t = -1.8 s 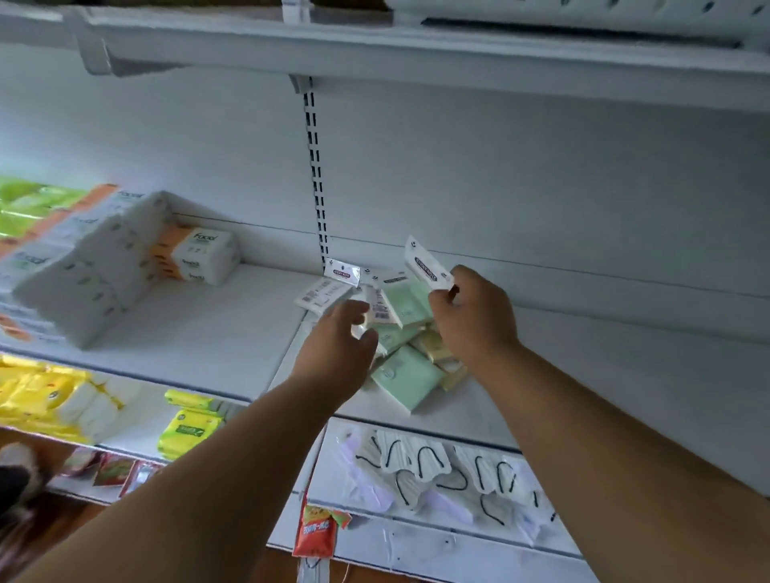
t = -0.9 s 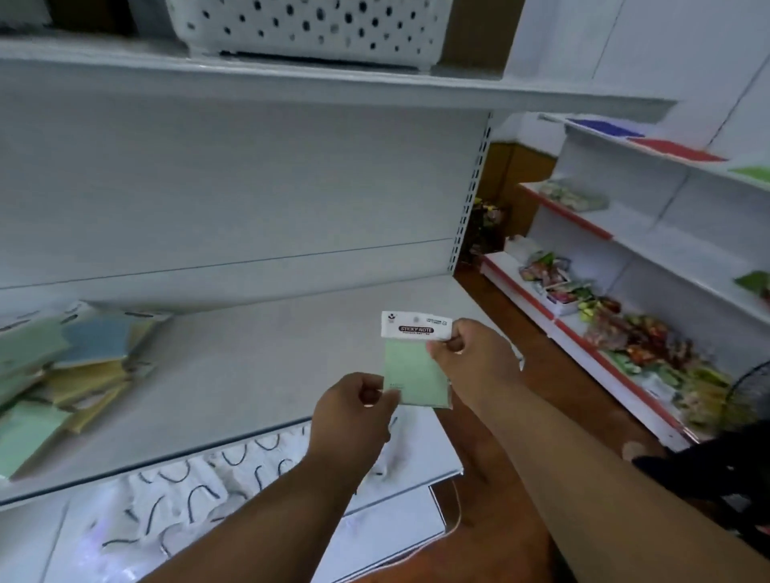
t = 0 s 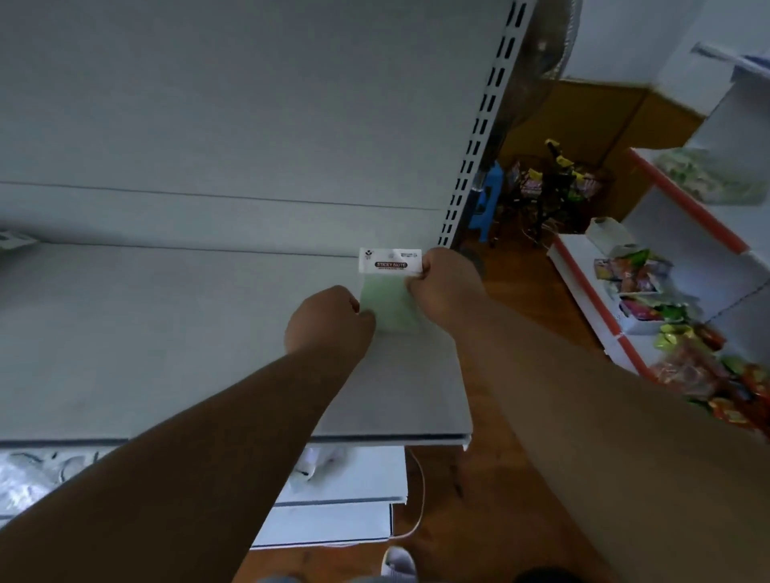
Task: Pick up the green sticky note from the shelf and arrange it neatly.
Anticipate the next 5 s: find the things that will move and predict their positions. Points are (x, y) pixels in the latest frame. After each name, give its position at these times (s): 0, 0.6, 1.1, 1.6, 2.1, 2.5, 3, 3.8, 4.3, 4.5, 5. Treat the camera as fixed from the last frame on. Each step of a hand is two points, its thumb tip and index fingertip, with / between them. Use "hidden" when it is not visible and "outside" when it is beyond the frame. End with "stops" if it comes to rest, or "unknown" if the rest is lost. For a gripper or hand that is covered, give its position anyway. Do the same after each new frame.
green sticky note pack: (390, 295) (369, 275) hidden hidden hidden (101, 285) hidden hidden hidden hidden hidden
green sticky note pack: outside outside outside outside outside outside (380, 310) (384, 294) (418, 293) stops
left hand: (365, 307)/(355, 310) (337, 312)/(326, 313) outside outside outside outside (330, 327)/(331, 322) (346, 305)/(335, 291) outside outside outside
right hand: (415, 278)/(419, 277) (367, 278)/(378, 265) outside outside outside outside (392, 285)/(402, 297) (387, 270)/(400, 283) outside/(18, 289) outside outside

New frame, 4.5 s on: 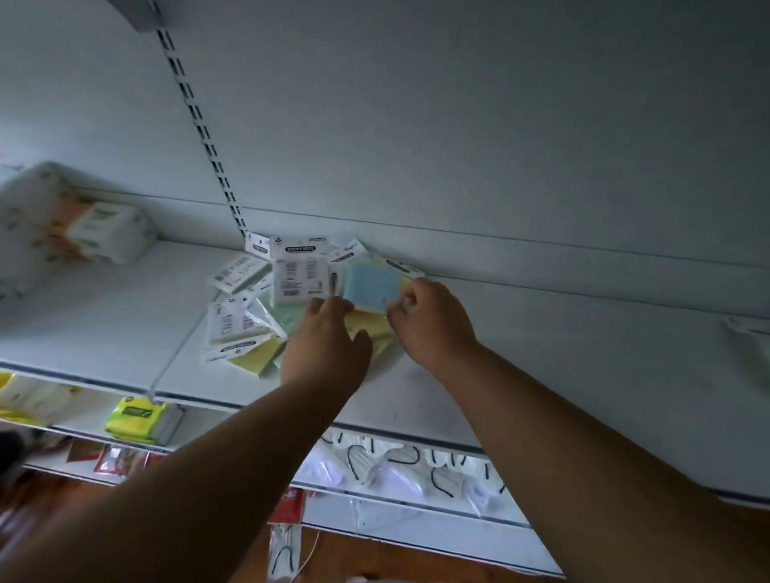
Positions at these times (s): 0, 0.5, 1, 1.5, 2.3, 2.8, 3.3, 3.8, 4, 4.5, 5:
blue sticky note pack: (371, 285) (399, 270) (614, 348) (672, 345) (672, 348) (672, 348) (672, 348) hidden hidden hidden hidden
blue sticky note pack: (301, 275) (301, 275) (301, 275) (301, 275) (301, 275) (318, 252) (504, 311) (656, 334) (669, 341) (679, 343) (679, 343)
left hand: (362, 328)/(350, 302) (388, 300)/(391, 314) (589, 347)/(585, 354) (666, 354)/(639, 334) (364, 314)/(360, 303) (311, 295)/(300, 268) (505, 341)/(485, 321) (640, 344)/(617, 334) (661, 354)/(637, 352) (575, 348)/(552, 336) (351, 312)/(337, 281)
right hand: (390, 300)/(402, 300) (408, 293)/(417, 297) (649, 343)/(654, 342) (687, 329)/(706, 337) (395, 294)/(399, 301) (314, 257)/(309, 264) (533, 312)/(535, 319) (683, 327)/(688, 339) (693, 336)/(701, 341) (589, 315)/(596, 319) (385, 284)/(393, 276)

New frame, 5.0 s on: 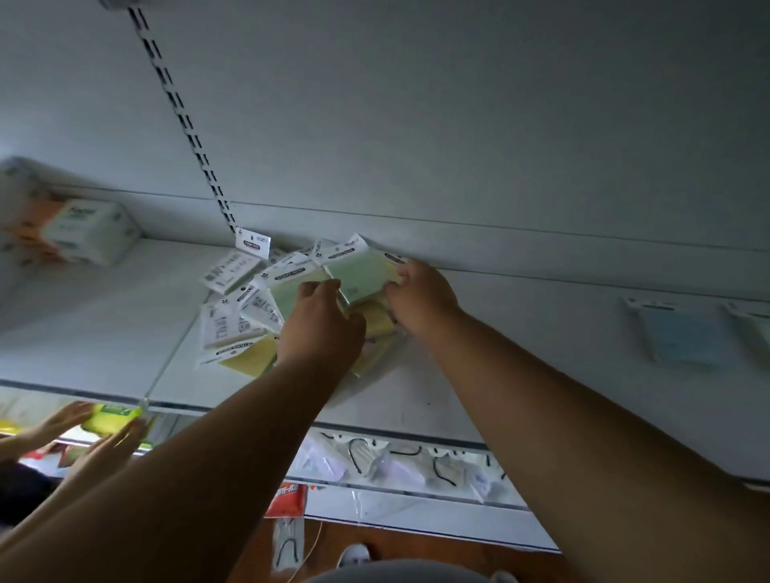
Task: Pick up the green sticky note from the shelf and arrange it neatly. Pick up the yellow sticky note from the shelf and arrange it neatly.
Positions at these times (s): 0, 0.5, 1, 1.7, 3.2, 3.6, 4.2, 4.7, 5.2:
green sticky note pack: (359, 272) (404, 275) (606, 320) (627, 320) (627, 320) hidden hidden hidden hidden
green sticky note pack: (292, 290) (292, 290) (292, 290) (292, 290) (611, 354) (564, 318) (557, 319) (578, 319) (578, 319)
left hand: (354, 312)/(337, 279) (388, 300)/(379, 288) (563, 334)/(559, 327) (485, 327)/(470, 316) (608, 368)/(589, 359) (559, 323)/(542, 325) (554, 317)/(530, 319) (500, 344)/(491, 343) (364, 316)/(359, 298)
right hand: (387, 281)/(394, 272) (434, 287)/(438, 296) (600, 309)/(608, 305) (508, 297)/(516, 299) (652, 345)/(655, 337) (603, 302)/(607, 304) (605, 308)/(615, 314) (528, 307)/(531, 309) (381, 291)/(392, 302)

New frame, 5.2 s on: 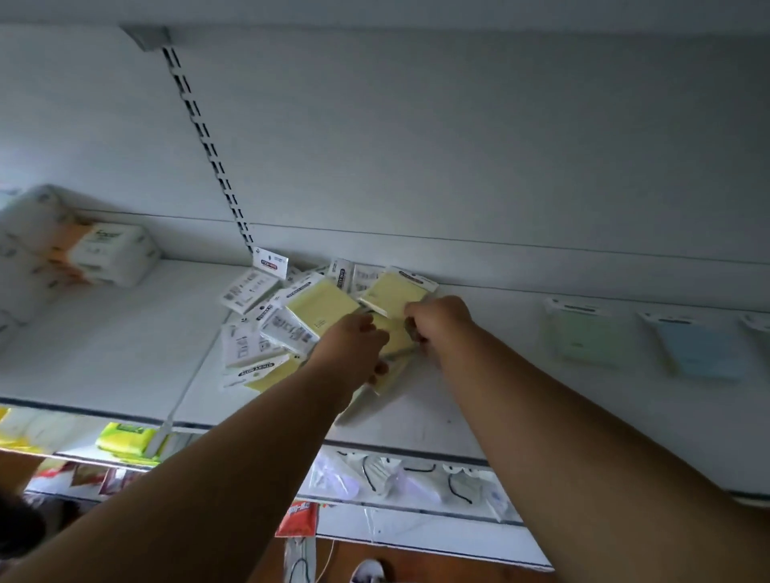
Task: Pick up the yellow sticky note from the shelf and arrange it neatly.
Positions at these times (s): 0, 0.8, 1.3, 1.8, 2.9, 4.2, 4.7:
yellow sticky note pack: (395, 293) (556, 346) (513, 333) (523, 327) hidden hidden hidden
yellow sticky note pack: (322, 305) (322, 305) (322, 305) (322, 305) (477, 324) (498, 330) hidden
yellow sticky note pack: (393, 334) (393, 334) (393, 334) (393, 334) (393, 334) (381, 319) (483, 317)
left hand: (384, 334)/(378, 317) (526, 349)/(520, 346) (485, 340)/(473, 333) (416, 323)/(408, 326) (458, 338)/(444, 330) (360, 342)/(369, 317) (461, 325)/(447, 314)
right hand: (398, 309)/(409, 320) (571, 322)/(588, 334) (539, 316)/(539, 304) (443, 313)/(447, 319) (495, 308)/(501, 313) (397, 306)/(404, 319) (499, 306)/(517, 327)

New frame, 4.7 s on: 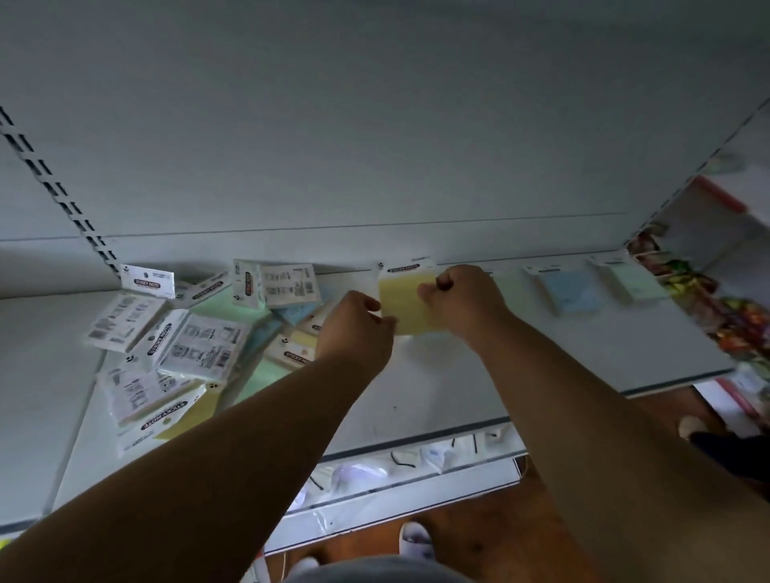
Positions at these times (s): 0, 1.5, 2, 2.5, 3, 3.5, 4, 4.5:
yellow sticky note pack: (410, 299) (428, 303) stops
green sticky note pack: (261, 380) (335, 365) (517, 350) (630, 279) (603, 277) (627, 277) stops
yellow sticky note pack: (298, 344) (298, 344) (298, 344) (298, 344) (298, 344) (298, 344) (308, 360) (413, 322)
left hand: (392, 312)/(375, 304) (309, 378)/(302, 355) (508, 369)/(506, 359) (646, 291)/(636, 282) (637, 280)/(616, 274) (469, 331)/(458, 324) (307, 390)/(274, 361) (393, 345)/(391, 335)
right hand: (422, 286)/(443, 303) (355, 346)/(349, 351) (555, 329)/(564, 359) (686, 262)/(678, 266) (651, 257)/(659, 247) (473, 288)/(478, 293) (337, 349)/(346, 338) (425, 326)/(423, 336)

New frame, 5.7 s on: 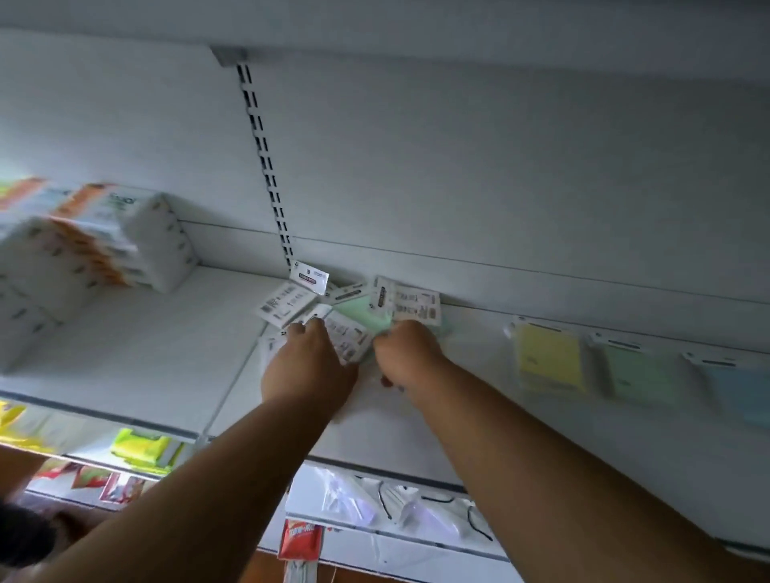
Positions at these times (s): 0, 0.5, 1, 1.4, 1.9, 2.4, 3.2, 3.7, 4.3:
yellow sticky note pack: (343, 337) (331, 296) (455, 359) (585, 444) (554, 452) (535, 441) stops
yellow sticky note pack: (312, 394) (312, 394) (312, 394) (312, 394) (312, 394) (307, 388) (300, 380) (356, 358) (583, 449)
left hand: (358, 353)/(323, 328) (324, 320)/(315, 325) (437, 381)/(425, 387) (556, 450)/(540, 475) (532, 456)/(510, 453) (344, 385)/(329, 365) (313, 403)/(284, 343) (339, 400)/(312, 360) (549, 459)/(524, 490)
right hand: (381, 344)/(375, 345) (365, 308)/(356, 344) (499, 361)/(506, 387) (600, 439)/(597, 420) (572, 429)/(598, 394) (365, 383)/(372, 390) (333, 368)/(332, 369) (386, 358)/(393, 378) (599, 431)/(633, 462)

